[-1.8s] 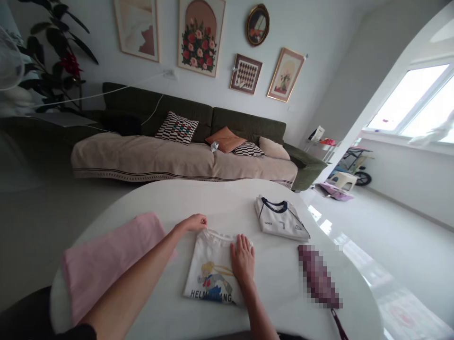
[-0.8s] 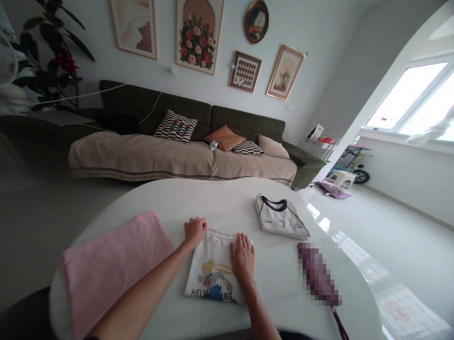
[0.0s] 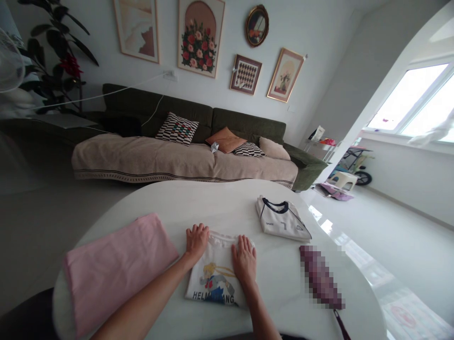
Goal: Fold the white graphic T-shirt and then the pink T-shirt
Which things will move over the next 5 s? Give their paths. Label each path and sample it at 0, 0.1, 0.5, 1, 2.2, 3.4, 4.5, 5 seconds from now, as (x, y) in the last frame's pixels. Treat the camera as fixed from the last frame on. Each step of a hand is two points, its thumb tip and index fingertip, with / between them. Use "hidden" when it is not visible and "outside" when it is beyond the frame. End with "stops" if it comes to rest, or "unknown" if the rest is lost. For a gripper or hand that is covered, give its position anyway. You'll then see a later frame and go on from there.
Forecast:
white graphic T-shirt: (219, 268) (219, 269) (222, 267) (224, 268) (291, 218) (282, 220) stops
pink T-shirt: (118, 265) (118, 265) (118, 265) (118, 265) hidden (120, 267) (179, 298) (190, 258)
left hand: (209, 233)/(209, 235) (209, 233)/(209, 235) (198, 249)/(198, 237) (200, 271)/(199, 260) (271, 213)/(270, 203) (162, 273)/(167, 263) unknown
right hand: (235, 247)/(240, 237) (235, 248)/(240, 237) (251, 247)/(256, 236) (250, 276)/(253, 270) (312, 217)/(309, 215) (230, 284)/(227, 272) (239, 321)/(225, 315) unknown

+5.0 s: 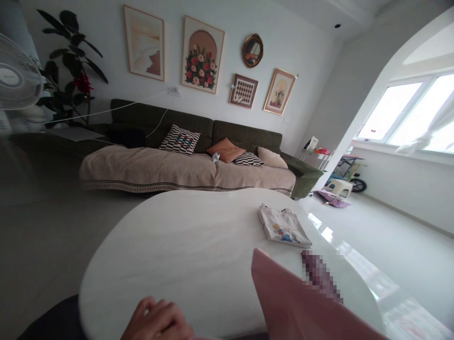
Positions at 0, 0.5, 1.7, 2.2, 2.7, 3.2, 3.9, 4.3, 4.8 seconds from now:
pink T-shirt: (215, 256) (237, 196) (211, 269) (208, 263) (208, 260) (208, 255) (208, 247) (210, 254) (211, 268)

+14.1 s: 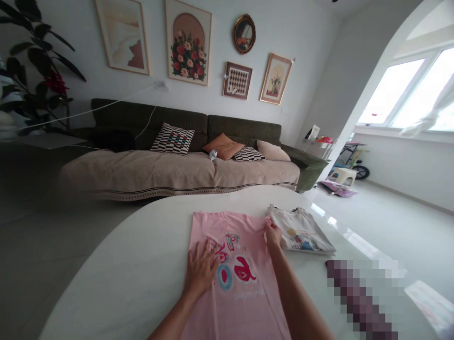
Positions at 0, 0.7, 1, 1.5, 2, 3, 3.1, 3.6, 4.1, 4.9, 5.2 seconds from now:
pink T-shirt: (231, 274) (225, 292) (225, 298) (224, 299) (223, 283) (221, 265) (221, 265) (221, 266) (221, 267) stops
right hand: (265, 219)/(260, 221) (257, 306)/(258, 293) outside outside (237, 302)/(232, 303) (230, 210)/(232, 211) (230, 211)/(231, 211) (237, 210)/(235, 208) (222, 228)/(230, 217) (213, 236)/(214, 229) (216, 234)/(214, 234)

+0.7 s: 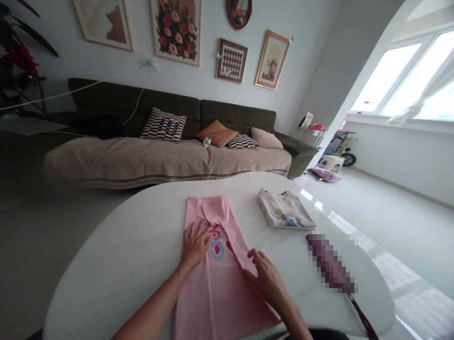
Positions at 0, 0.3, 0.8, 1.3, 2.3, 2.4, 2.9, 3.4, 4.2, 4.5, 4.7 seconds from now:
pink T-shirt: (216, 263) (217, 267) (216, 268) (215, 256) (214, 242) (213, 242) (214, 242) (214, 244) stops
right hand: (244, 271)/(245, 261) (266, 314)/(258, 307) (239, 317)/(231, 311) (227, 269)/(222, 270) (223, 194)/(224, 196) (222, 195)/(224, 196) (229, 194)/(227, 192) (214, 211)/(222, 201) (206, 218)/(207, 212) (209, 216)/(207, 216) (209, 217)/(207, 216)

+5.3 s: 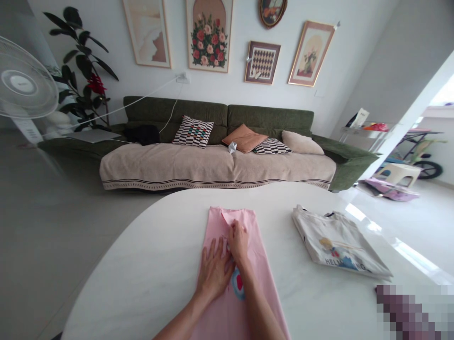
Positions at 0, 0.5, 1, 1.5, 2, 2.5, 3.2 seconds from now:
pink T-shirt: (236, 274) (235, 273) (235, 273) (232, 272) (231, 272) (233, 275) (232, 302)
left hand: (232, 263)/(232, 246) (235, 264)/(235, 246) (235, 265)/(235, 246) (227, 223)/(226, 212) (228, 224)/(223, 211) (229, 224)/(222, 212) (241, 266)/(238, 246)
right hand: (232, 229)/(229, 229) (237, 221)/(243, 211) (234, 221)/(244, 213) (234, 222)/(245, 212) (235, 221)/(245, 212) (233, 231)/(242, 219) (243, 316)/(255, 285)

